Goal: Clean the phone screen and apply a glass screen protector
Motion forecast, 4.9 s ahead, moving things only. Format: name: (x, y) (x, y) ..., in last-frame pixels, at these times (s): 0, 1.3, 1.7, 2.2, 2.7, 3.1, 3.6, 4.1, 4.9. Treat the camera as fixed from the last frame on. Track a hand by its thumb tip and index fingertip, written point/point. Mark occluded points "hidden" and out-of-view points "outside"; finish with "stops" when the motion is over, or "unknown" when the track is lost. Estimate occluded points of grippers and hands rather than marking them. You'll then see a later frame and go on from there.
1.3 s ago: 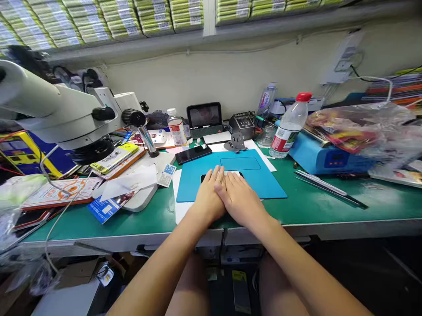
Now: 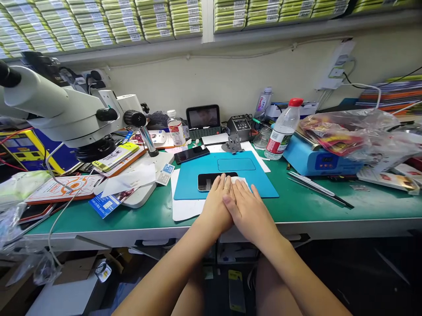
white cleaning wipe: (239, 181) (204, 172) (236, 172) (235, 183) (210, 181) (204, 173) (231, 171) (237, 179) (204, 173)
left hand: (240, 203)/(237, 182) (211, 187)/(214, 172) (236, 190)/(236, 173) (235, 205)/(234, 184) (208, 202)/(210, 182) (202, 191)/(202, 173) (232, 186)/(231, 172) (238, 201)/(236, 182) (204, 192)/(205, 174)
right hand: (224, 197)/(231, 182) (197, 179)/(205, 171) (224, 178)/(227, 170) (220, 198)/(228, 183) (190, 198)/(205, 182) (185, 182)/(195, 172) (220, 177)/(223, 169) (225, 195)/(230, 180) (188, 185)/(197, 172)

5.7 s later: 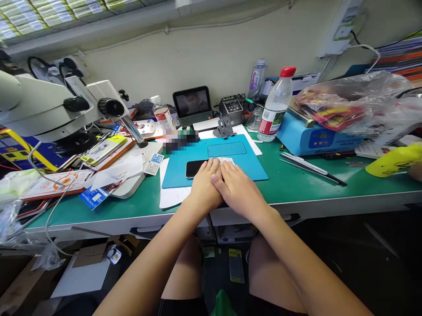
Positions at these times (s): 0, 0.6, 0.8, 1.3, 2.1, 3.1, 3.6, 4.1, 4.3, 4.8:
white cleaning wipe: (226, 161) (196, 168) (189, 163) (203, 156) (219, 167) (198, 157) (220, 160) (200, 167) (191, 164) (202, 156)
left hand: (226, 181)/(224, 163) (199, 190)/(197, 169) (191, 184)/(190, 164) (207, 170)/(206, 156) (220, 190)/(219, 168) (199, 171)/(200, 157) (221, 178)/(221, 160) (195, 189)/(199, 170) (185, 184)/(189, 168) (202, 172)/(207, 158)
right hand: (210, 175)/(217, 160) (178, 188)/(193, 170) (170, 178)/(185, 165) (191, 165)/(200, 155) (205, 184)/(215, 169) (181, 165)/(191, 156) (204, 170)/(213, 159) (177, 184)/(195, 168) (165, 177)/(184, 164) (190, 170)/(194, 160)

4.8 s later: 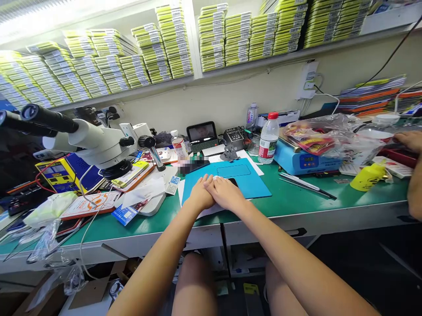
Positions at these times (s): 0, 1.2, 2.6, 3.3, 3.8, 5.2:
white cleaning wipe: (214, 178) (203, 182) (206, 182) (233, 181) (218, 193) (210, 186)
left hand: (216, 192)/(218, 179) (204, 198)/(202, 182) (206, 198)/(205, 183) (236, 197)/(233, 182) (209, 194)/(211, 196) (192, 172)/(195, 172)
right hand: (205, 190)/(208, 181) (188, 192)/(196, 183) (192, 192)/(199, 183) (224, 192)/(228, 181) (218, 182)/(217, 173) (214, 197)/(204, 191)

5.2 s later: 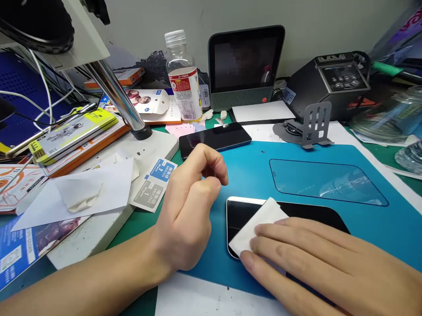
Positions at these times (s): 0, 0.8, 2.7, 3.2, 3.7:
white cleaning wipe: (262, 233) (244, 234) (270, 235) (278, 238) (287, 241)
left hand: (211, 176)/(222, 182) (221, 159)/(229, 174) (225, 167)/(230, 177) (227, 170)/(232, 181) (253, 212)/(258, 190)
right hand: (283, 308)/(243, 259) (262, 283)/(227, 233) outside/(273, 244) unknown

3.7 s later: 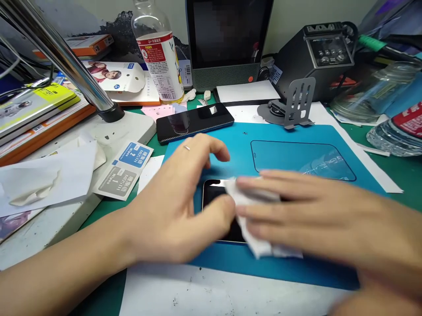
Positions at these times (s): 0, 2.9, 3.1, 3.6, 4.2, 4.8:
white cleaning wipe: (262, 218) (290, 233) (288, 226) (275, 222) (269, 194) (252, 212)
left hand: (227, 191)/(233, 168) (193, 232)/(177, 203) (198, 235)/(180, 202) (196, 234)/(179, 203) (202, 234)/(185, 201) (221, 244)/(194, 200)
right hand: (315, 309)/(254, 221) outside/(290, 226) outside/(282, 218) outside/(272, 211) outside/(260, 199) outside/(242, 207)

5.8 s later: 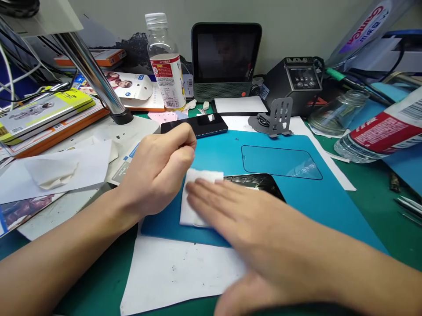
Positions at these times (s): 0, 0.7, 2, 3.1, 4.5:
white cleaning wipe: (202, 197) (209, 203) (266, 196) (229, 164) (236, 178)
black-rimmed glass screen protector: (281, 162) (281, 162) (281, 162) (281, 162) (289, 202)
left hand: (188, 147)/(186, 161) (188, 146)/(183, 160) (227, 247)/(237, 171) (212, 229)/(218, 196) unknown
right hand: outside/(187, 199) outside/(197, 203) (297, 303)/(257, 197) (248, 158)/(231, 166) (271, 246)/(295, 127)

